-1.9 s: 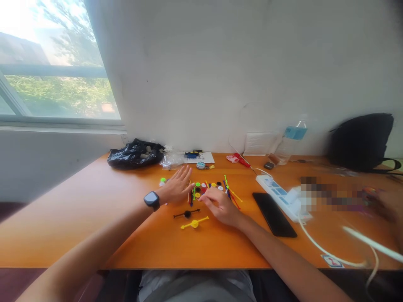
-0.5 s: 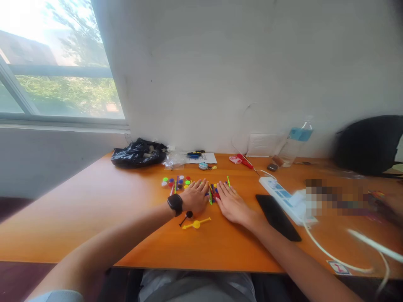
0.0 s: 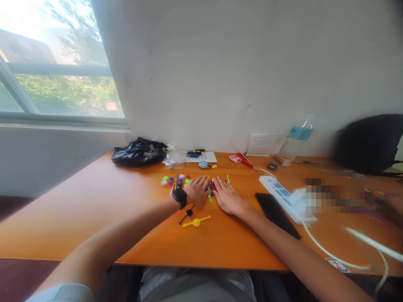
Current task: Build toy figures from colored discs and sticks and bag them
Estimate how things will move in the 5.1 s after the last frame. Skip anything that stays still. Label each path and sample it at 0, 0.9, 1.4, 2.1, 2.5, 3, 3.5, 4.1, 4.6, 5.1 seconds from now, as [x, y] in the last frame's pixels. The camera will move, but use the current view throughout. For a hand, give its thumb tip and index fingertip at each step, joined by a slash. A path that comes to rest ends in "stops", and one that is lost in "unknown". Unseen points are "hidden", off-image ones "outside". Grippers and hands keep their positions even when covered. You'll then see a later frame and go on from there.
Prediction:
yellow disc-and-stick figure: [196, 222] [196, 222] [196, 222] [196, 222] [196, 222] [195, 222] [183, 219] [178, 204] stops
black disc-and-stick figure: [189, 213] [189, 213] [189, 213] [189, 213] [189, 213] [189, 213] [183, 206] [177, 199] stops
left hand: [208, 194]/[213, 183] [189, 183]/[192, 183] [191, 198]/[188, 206] [168, 203]/[172, 191] [172, 195]/[172, 193] [174, 189]/[170, 187] [170, 178]/[169, 180] [167, 178]/[163, 178] [166, 185]/[162, 182] [166, 177]/[161, 178]
right hand: [214, 191]/[214, 180] [225, 192]/[224, 182] [224, 185]/[223, 175] [224, 186]/[224, 175] [222, 186]/[223, 177] [198, 227]/[191, 213] [180, 221]/[185, 216] [171, 211]/[175, 193] [198, 184]/[198, 181] [196, 186]/[195, 185]

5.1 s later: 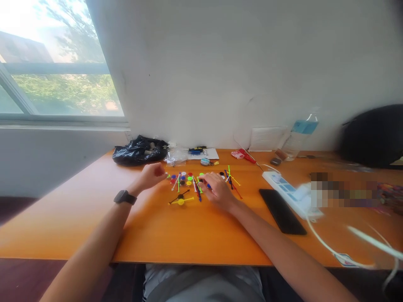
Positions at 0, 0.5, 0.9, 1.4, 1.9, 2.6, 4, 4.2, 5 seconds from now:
white stick: [175, 183] hidden hidden hidden [185, 172] [190, 179] hidden hidden hidden
white stick: [195, 185] [195, 185] [195, 185] [195, 185] [195, 185] [195, 185] [198, 174] [199, 173] [207, 166]
left hand: [169, 175]/[164, 176] [179, 180]/[176, 182] [176, 183]/[176, 185] [175, 183]/[176, 186] [183, 177]/[183, 178] [191, 181]/[194, 181] [188, 175]/[187, 184] [188, 174]/[188, 183] [191, 180]/[189, 181]
right hand: [200, 183]/[199, 182] [198, 185]/[197, 185] [199, 185]/[199, 189] [198, 186]/[199, 192] [199, 186]/[196, 185] [201, 182]/[200, 191] [200, 181]/[198, 191] [199, 182]/[198, 191] [210, 173]/[204, 179]

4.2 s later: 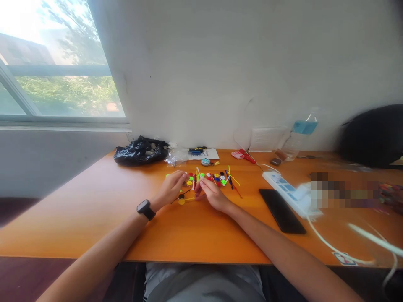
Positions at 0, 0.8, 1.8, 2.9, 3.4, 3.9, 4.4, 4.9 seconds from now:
white stick: hidden hidden [189, 175] [194, 182] [194, 182] hidden hidden hidden
white stick: [198, 173] [207, 166] [198, 180] [197, 183] [199, 183] hidden hidden hidden
left hand: [188, 174]/[188, 183] [191, 180]/[189, 181] [195, 185]/[193, 181] [196, 185]/[195, 182] [196, 186]/[196, 183] stops
right hand: [198, 181]/[198, 191] [209, 173]/[203, 179] [198, 182]/[196, 184] [198, 184]/[195, 187] [199, 185]/[195, 186] [199, 184]/[196, 186] stops

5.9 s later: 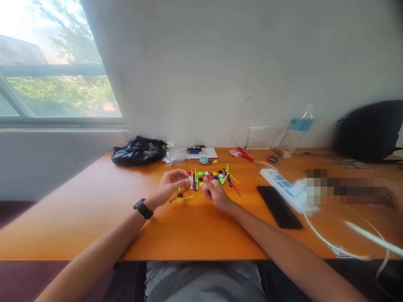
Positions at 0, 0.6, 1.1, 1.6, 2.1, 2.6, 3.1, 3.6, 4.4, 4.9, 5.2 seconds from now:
white disc: [191, 182] [191, 182] [191, 183] [191, 186] [192, 185] [194, 186] [197, 195] [193, 196] stops
white stick: [192, 176] [193, 174] [192, 177] [192, 179] [188, 178] [192, 182] [193, 190] [189, 191] [185, 192] stops
left hand: [191, 181]/[188, 178] [192, 182]/[189, 179] [192, 185]/[190, 185] [193, 187]/[190, 189] [193, 182]/[192, 187] [186, 199]/[181, 194] [186, 203]/[176, 199] [188, 187]/[178, 194] [165, 164]/[167, 167] [168, 177]/[171, 174] [169, 173]/[170, 170]
right hand: [203, 178]/[208, 198] [198, 181]/[200, 188] [198, 181]/[200, 188] [197, 182]/[198, 186] [192, 187]/[191, 185] [195, 190]/[198, 191] [196, 197]/[198, 196] [191, 198]/[191, 197] [192, 195]/[190, 194] stops

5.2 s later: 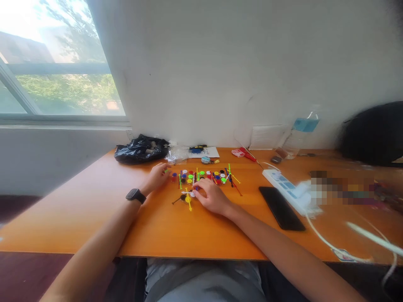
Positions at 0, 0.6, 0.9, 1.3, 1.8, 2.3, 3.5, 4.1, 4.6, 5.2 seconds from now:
green stick: [180, 182] [180, 182] [180, 178] [180, 179] [187, 174] [195, 168] [192, 171] [195, 177] hidden hidden
left hand: [171, 171]/[172, 169] [183, 183]/[175, 187] [182, 185]/[177, 188] [181, 186]/[177, 189] [180, 185]/[176, 190] [189, 180]/[184, 185] [196, 184]/[195, 180] [196, 183]/[195, 179] [195, 183]/[194, 180] [196, 185]/[192, 184]
right hand: [195, 191]/[193, 190] [195, 186]/[194, 186] [195, 186]/[194, 187] [195, 188]/[194, 188] [194, 190]/[193, 190] [197, 181]/[195, 181] [199, 179]/[200, 183] [198, 181]/[197, 184] stops

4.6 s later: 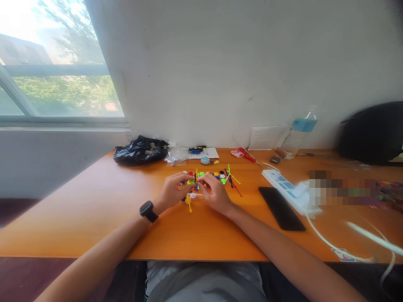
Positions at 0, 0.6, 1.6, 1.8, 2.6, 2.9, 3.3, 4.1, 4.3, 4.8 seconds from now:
green disc: [190, 182] [191, 184] [194, 180] [194, 179] [194, 181] [193, 181] [191, 184] [189, 186] [187, 189] [187, 191]
green stick: hidden hidden [197, 175] [192, 171] [194, 175] [194, 175] [186, 180] [183, 184] [182, 188] [182, 190]
left hand: [195, 184]/[195, 181] [196, 186]/[193, 186] [193, 182]/[191, 179] [194, 181]/[190, 178] [195, 186]/[191, 182] [195, 186]/[189, 184] [184, 177]/[188, 181] [186, 183]/[176, 192] [184, 185]/[174, 192] [184, 187]/[172, 193]
right hand: [199, 183]/[197, 186] [199, 185]/[196, 187] [205, 179]/[199, 178] [206, 177]/[209, 193] [196, 183]/[196, 184] [195, 184]/[195, 183] [195, 184]/[196, 186] [193, 186]/[194, 186] [192, 188]/[191, 190] [192, 190]/[192, 193]

